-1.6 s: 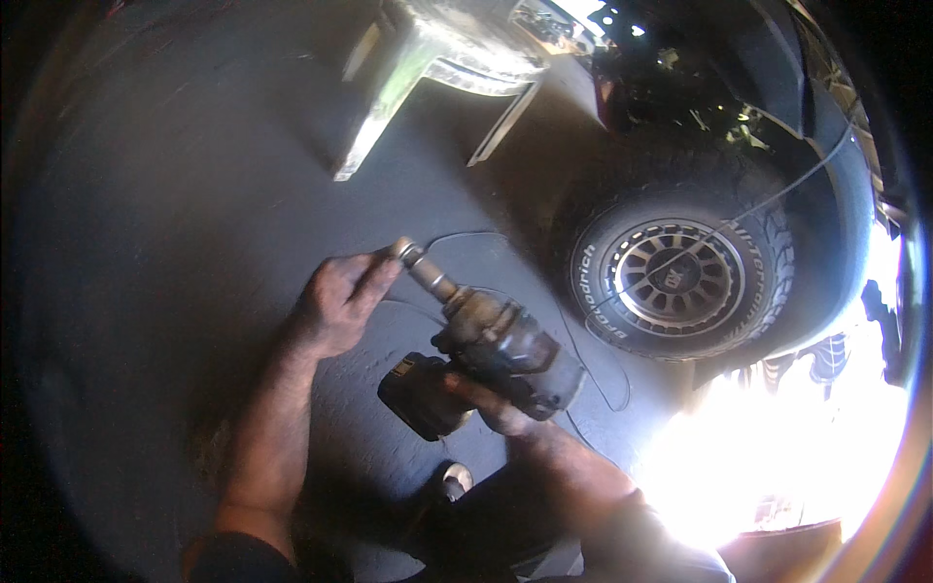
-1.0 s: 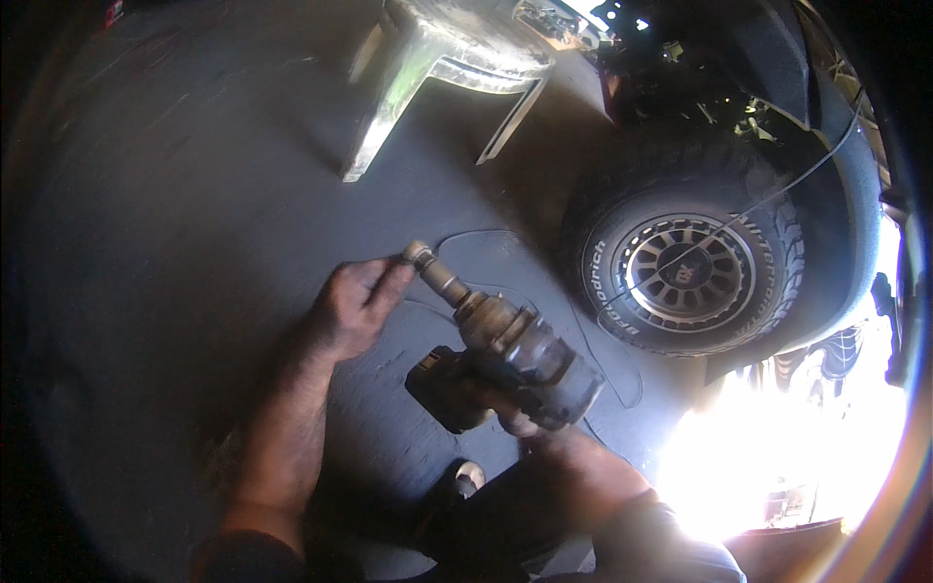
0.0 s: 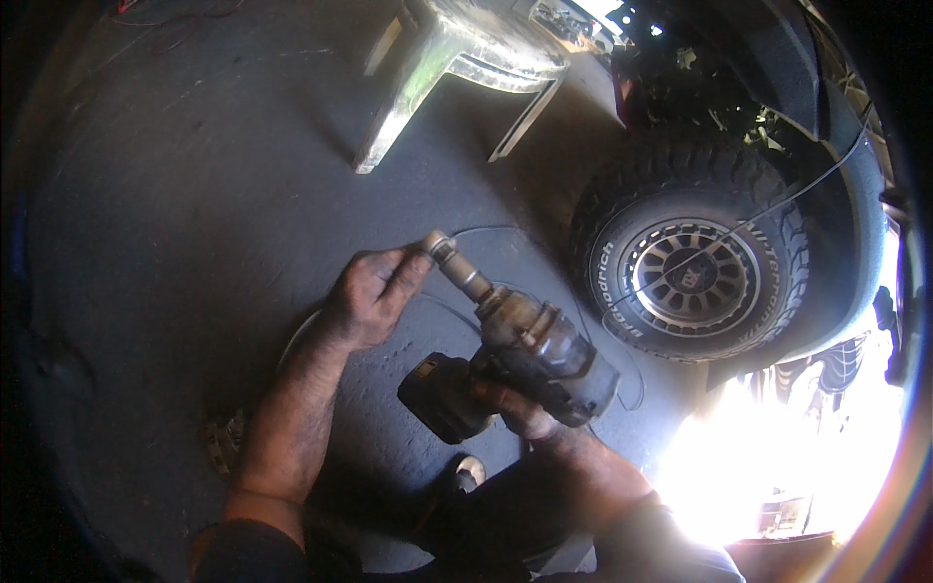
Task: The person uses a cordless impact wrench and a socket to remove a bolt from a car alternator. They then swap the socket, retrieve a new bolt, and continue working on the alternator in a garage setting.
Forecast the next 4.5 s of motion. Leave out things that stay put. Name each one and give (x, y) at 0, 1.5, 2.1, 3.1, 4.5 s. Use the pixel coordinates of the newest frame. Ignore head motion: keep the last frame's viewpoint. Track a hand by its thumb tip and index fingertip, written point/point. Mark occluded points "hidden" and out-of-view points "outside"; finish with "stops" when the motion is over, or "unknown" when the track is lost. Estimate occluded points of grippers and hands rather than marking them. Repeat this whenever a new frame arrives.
cordless impact wrench: (528, 359) (407, 373) stops
silver combination wrench: hidden (373, 335) (435, 273) (535, 261) (449, 309)
short bolt with nut and washers: (434, 242) (374, 255) (350, 205) (385, 227) (388, 216)
left hand: (422, 259)/(430, 266) (360, 250)/(376, 251) (325, 198)/(365, 191) (372, 225)/(370, 213) (375, 240)/(363, 224)
right hand: (482, 393)/(481, 364) (399, 356)/(407, 344) (424, 290)/(407, 311) (497, 270)/(494, 263) (438, 322)/(437, 298)

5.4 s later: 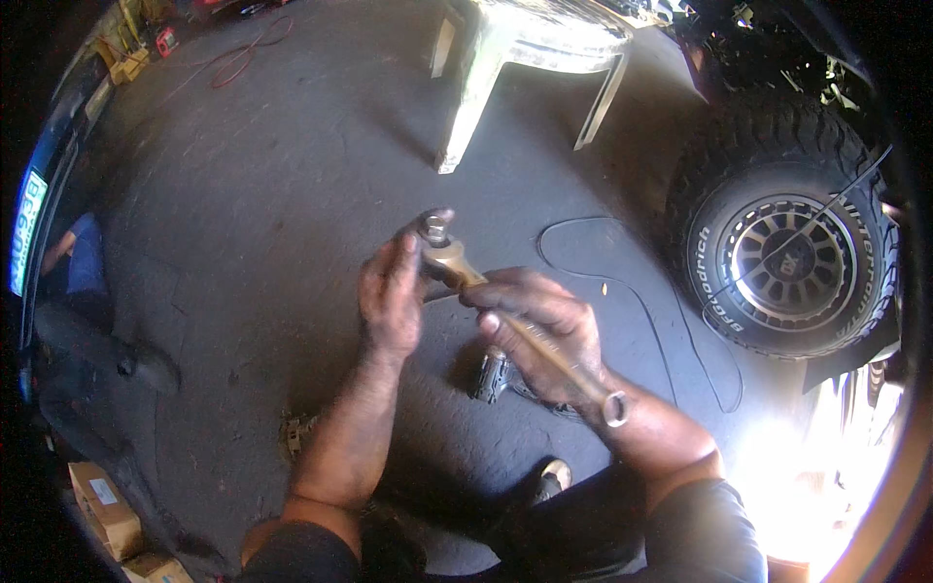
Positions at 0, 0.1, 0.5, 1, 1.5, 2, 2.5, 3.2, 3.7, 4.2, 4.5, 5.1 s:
silver combination wrench: (525, 329) (532, 322) (477, 255) (451, 330) (453, 335) (474, 363) (457, 338) (458, 338) (428, 379) (448, 357) stops
short bolt with nut and washers: (436, 230) (440, 231) (410, 231) (437, 335) (435, 342) (453, 341) (439, 285) (446, 296) (450, 325) (465, 329) (466, 335) (461, 338)
left hand: (408, 240)/(428, 209) (422, 249)/(437, 214) (411, 236)/(422, 247) (437, 342)/(425, 326) (412, 344)/(401, 338) (441, 346)/(434, 348) (419, 288)/(429, 292) (437, 297)/(442, 297) (439, 316)/(448, 318) (453, 318)/(462, 322) (456, 332)/(469, 340) (456, 333)/(462, 352)
right hand: (481, 328)/(467, 295) (486, 319)/(475, 289) (514, 301)/(511, 251) (466, 333)/(470, 326) (462, 328)/(464, 325) (481, 387)/(481, 379) (464, 368)/(474, 360) (461, 358)/(470, 358) (459, 353)/(466, 341) (474, 333)/(484, 327) (473, 338)/(482, 331) (470, 353)/(473, 336)

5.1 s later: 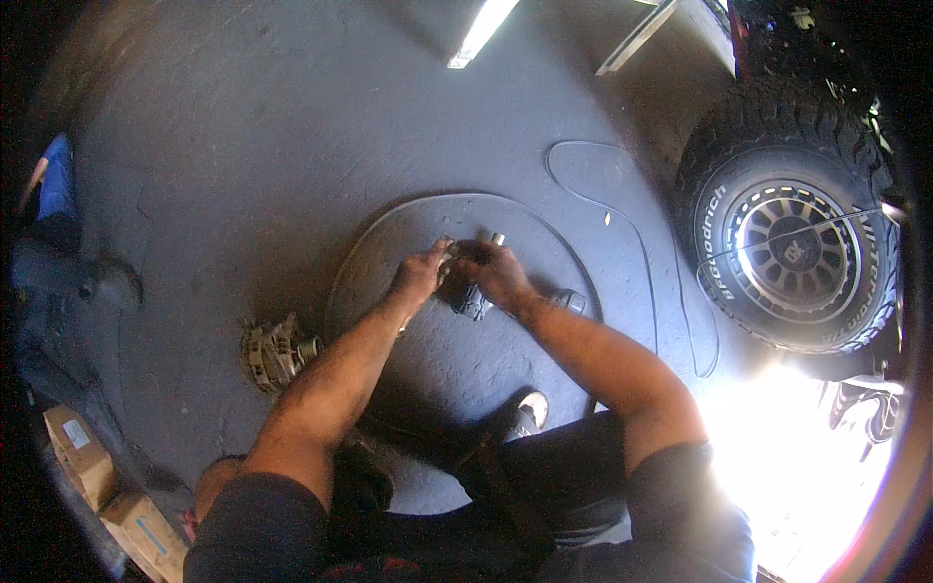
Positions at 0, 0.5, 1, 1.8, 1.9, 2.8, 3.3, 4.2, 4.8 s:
silver combination wrench: (440, 271) (401, 262) (406, 261) (403, 269) (404, 269) (398, 304) (771, 526) hidden hidden
short bolt with nut and washers: (450, 249) (412, 250) (418, 249) (411, 258) (410, 258) hidden hidden hidden hidden
left hand: (445, 243)/(449, 266) (410, 259)/(403, 255) (416, 255)/(409, 258) (412, 267)/(405, 263) (412, 268)/(403, 263) (413, 266)/(389, 263) (179, 319)/(179, 327) unknown
right hand: (459, 268)/(463, 249) (462, 283)/(469, 259) (455, 280)/(457, 257) (459, 278)/(469, 250) (460, 278)/(470, 249) (482, 310)/(496, 296) (835, 513)/(818, 466) unknown

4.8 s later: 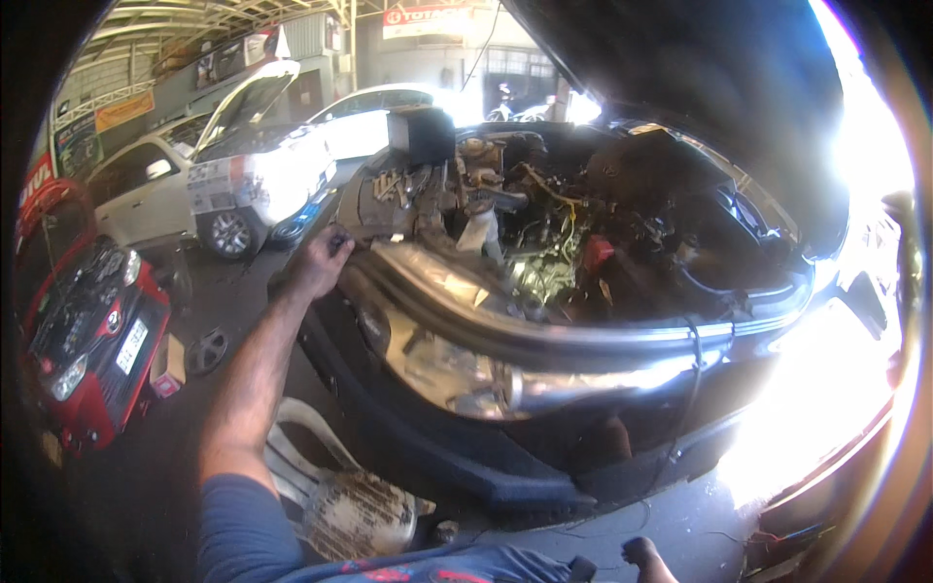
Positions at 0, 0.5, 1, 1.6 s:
slim metal hand wrench: hidden (402, 192) (415, 198) (384, 158)
left hand: (350, 243)/(342, 237) (391, 193)/(387, 183) (404, 212)/(415, 197) (367, 128)/(361, 131)
right hand: (629, 544)/(624, 548) outside (618, 553)/(615, 554) outside

